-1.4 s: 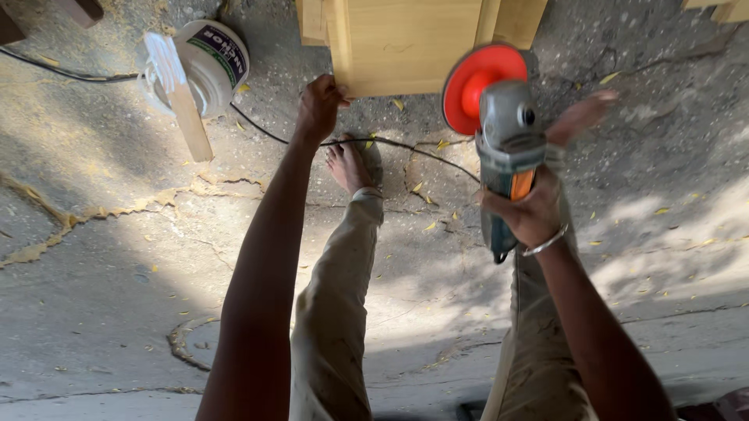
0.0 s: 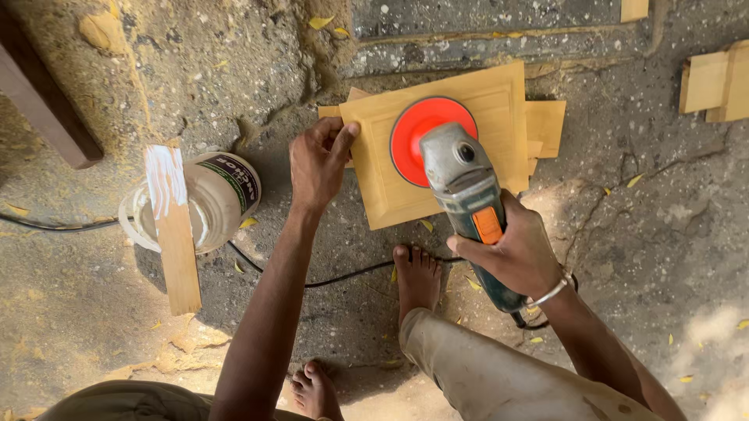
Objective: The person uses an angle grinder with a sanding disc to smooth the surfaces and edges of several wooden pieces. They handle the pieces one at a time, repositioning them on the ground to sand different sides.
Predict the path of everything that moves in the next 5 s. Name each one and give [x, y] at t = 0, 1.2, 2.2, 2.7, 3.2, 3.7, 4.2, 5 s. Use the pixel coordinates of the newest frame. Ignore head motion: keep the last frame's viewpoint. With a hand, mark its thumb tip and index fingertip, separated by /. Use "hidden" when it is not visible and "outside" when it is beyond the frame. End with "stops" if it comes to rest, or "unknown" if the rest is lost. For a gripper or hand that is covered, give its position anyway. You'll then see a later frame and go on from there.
angle grinder with red sanding disc: [466, 193] [489, 182] [582, 194] [532, 205] [465, 243] [528, 233] [439, 264] [549, 243]
bevelled light wooden panel: [438, 145] [448, 152] [437, 150] [447, 150] [447, 165] [447, 169] [441, 168] [445, 161]
left hand: [353, 128]/[351, 134] [352, 112]/[351, 111] [352, 112]/[352, 111] [352, 111]/[353, 112] [363, 116]/[357, 112] [367, 119]/[361, 115] [360, 114]/[353, 114] [361, 106]/[354, 112]
right hand: [453, 244]/[475, 207] [470, 232]/[488, 196] [555, 238]/[562, 217] [508, 258]/[524, 228] [452, 285]/[473, 244] [502, 281]/[520, 254] [432, 305]/[453, 267] [522, 285]/[539, 262]

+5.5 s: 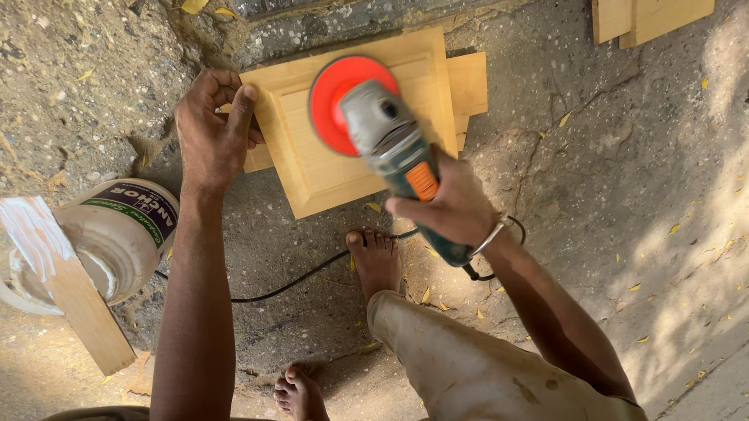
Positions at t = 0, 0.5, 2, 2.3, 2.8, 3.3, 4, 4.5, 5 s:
angle grinder with red sanding disc: [393, 149] [412, 190] [539, 190] [547, 182] [532, 171] [459, 189] [371, 183] [450, 150] [376, 168]
bevelled light wooden panel: [355, 122] [352, 122] [298, 57] [364, 84] [326, 118] [346, 124] [377, 133] [368, 136] [370, 139]
left hand: [251, 86]/[246, 90] [248, 80]/[241, 84] outside/[139, 23] [281, 130]/[300, 119] [289, 235]/[307, 223] [239, 131]/[246, 122] [264, 88]/[276, 108] [259, 90]/[269, 106] [257, 91]/[268, 108]
right hand: [390, 206]/[404, 172] [409, 237]/[420, 197] [513, 231]/[523, 205] [515, 219]/[525, 197] [504, 213]/[513, 187] [454, 238]/[463, 205] [378, 233]/[392, 186] [440, 201]/[448, 177] [373, 221]/[388, 180]

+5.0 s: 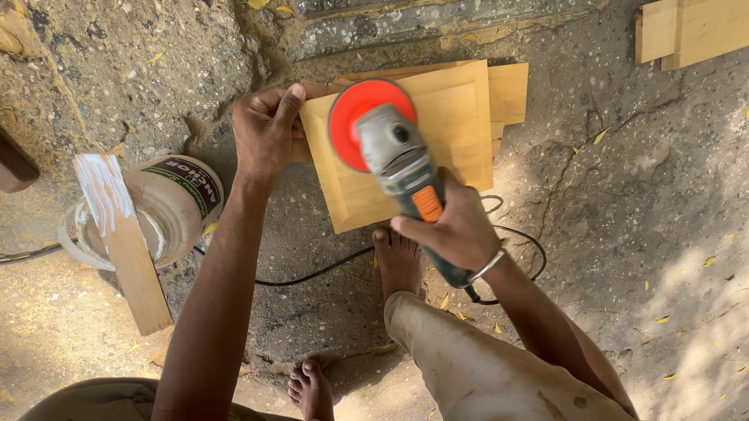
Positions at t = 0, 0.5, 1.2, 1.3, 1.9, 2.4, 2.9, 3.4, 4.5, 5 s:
angle grinder with red sanding disc: [405, 173] [456, 181] [403, 205] [386, 218] [477, 227] [413, 238] [385, 256] [478, 240] [375, 218] [459, 226]
bevelled light wooden panel: [401, 145] [395, 148] [396, 149] [394, 155] [385, 167] [387, 161] [386, 168] [383, 167] [382, 170] [382, 175]
left hand: [300, 87]/[308, 105] [295, 86]/[301, 105] [300, 91]/[302, 112] [299, 93]/[303, 112] [297, 96]/[298, 121] [291, 103]/[296, 126] [292, 106]/[294, 127] [294, 104]/[293, 127] stops
right hand: [396, 224]/[415, 186] [441, 227]/[454, 196] [397, 250]/[417, 210] [386, 261]/[405, 219] [458, 267]/[474, 242] [405, 275]/[421, 238] [389, 295]/[403, 252] [463, 278]/[478, 248] [381, 263]/[396, 223] [446, 266]/[459, 237]

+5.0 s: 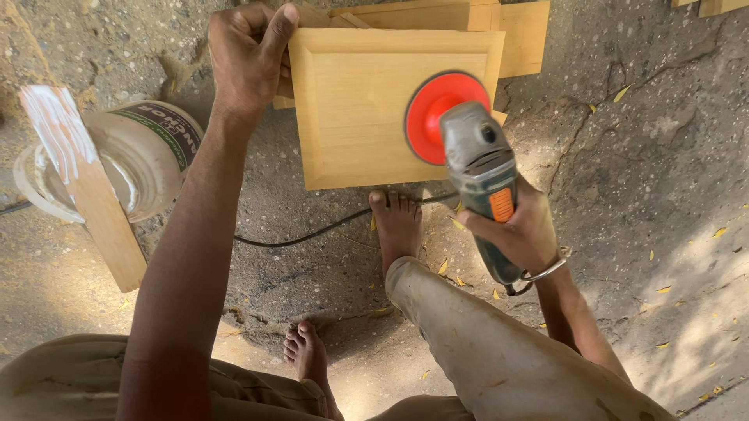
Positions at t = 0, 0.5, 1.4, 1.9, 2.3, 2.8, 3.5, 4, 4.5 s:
angle grinder with red sanding disc: [481, 172] [412, 120] [455, 144] [434, 112] [493, 160] [367, 202] [475, 161] [503, 219] [494, 188]
bevelled light wooden panel: [394, 108] [393, 107] [393, 103] [394, 105] [394, 104] [392, 105] [383, 115] [385, 109] [384, 84]
left hand: [292, 10]/[289, 45] [289, 7]/[290, 39] [288, 0]/[288, 38] [292, 6]/[294, 34] [288, 4]/[290, 38] [295, 3]/[293, 35] outside/[283, 37] outside/[271, 38] outside/[266, 21]
right hand: [463, 217]/[479, 184] [405, 179]/[427, 137] [441, 197]/[458, 153] [421, 175]/[440, 137] [470, 207]/[488, 175] [381, 247]/[395, 195] [457, 212]/[475, 171] [482, 259]/[500, 231] [471, 237]/[488, 204]

